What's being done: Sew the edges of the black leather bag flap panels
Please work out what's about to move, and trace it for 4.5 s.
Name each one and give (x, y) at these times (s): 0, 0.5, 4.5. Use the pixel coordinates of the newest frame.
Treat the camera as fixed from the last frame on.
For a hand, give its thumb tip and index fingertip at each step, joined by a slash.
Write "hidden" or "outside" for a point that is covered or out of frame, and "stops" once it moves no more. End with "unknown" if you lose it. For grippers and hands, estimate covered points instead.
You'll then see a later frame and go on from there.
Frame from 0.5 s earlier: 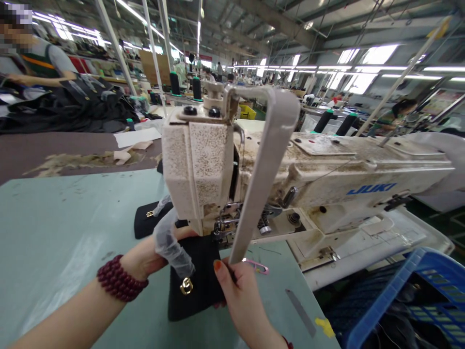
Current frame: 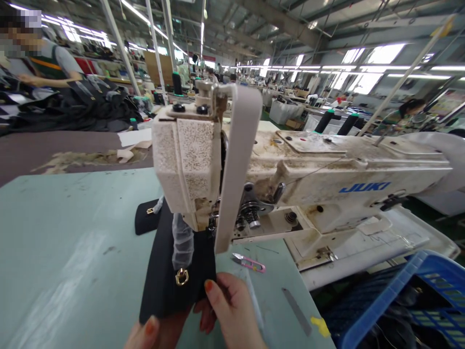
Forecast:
black leather flap panel with wrapped handle: (180, 254) (181, 254) (146, 256)
right hand: (208, 280)/(202, 296) (210, 287)/(203, 314) (290, 261)/(277, 261)

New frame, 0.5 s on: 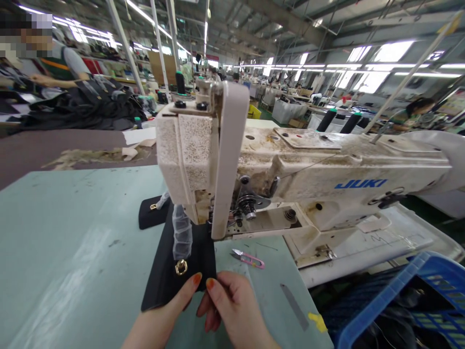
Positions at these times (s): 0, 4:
black leather flap panel with wrapped handle: (182, 247) (149, 248)
right hand: (209, 278)/(203, 304) (287, 256)/(275, 256)

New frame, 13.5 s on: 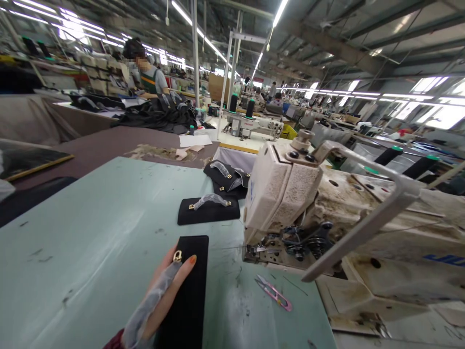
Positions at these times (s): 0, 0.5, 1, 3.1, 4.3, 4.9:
black leather flap panel with wrapped handle: (174, 305) (169, 335) (195, 344) (210, 343) (193, 281) (224, 197)
left hand: (196, 254)/(190, 231) (184, 293)/(172, 258) (201, 329)/(179, 276) outside (52, 338)/(112, 314) outside

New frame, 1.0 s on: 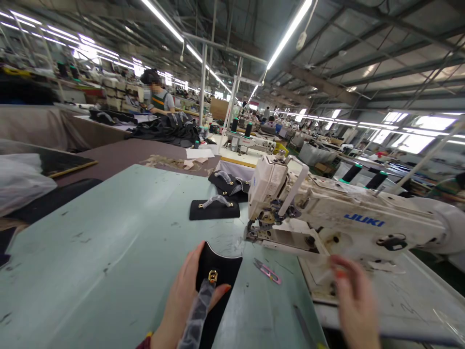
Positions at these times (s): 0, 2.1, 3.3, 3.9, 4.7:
black leather flap panel with wrapped handle: (207, 305) (221, 297) (206, 256) (229, 197) (229, 197)
black leather flap panel with wrapped handle: hidden hidden outside outside (222, 240)
left hand: (218, 277)/(201, 243) (187, 282)/(200, 278) (130, 269)/(159, 264) (7, 249)/(1, 250) (194, 259)/(203, 255)

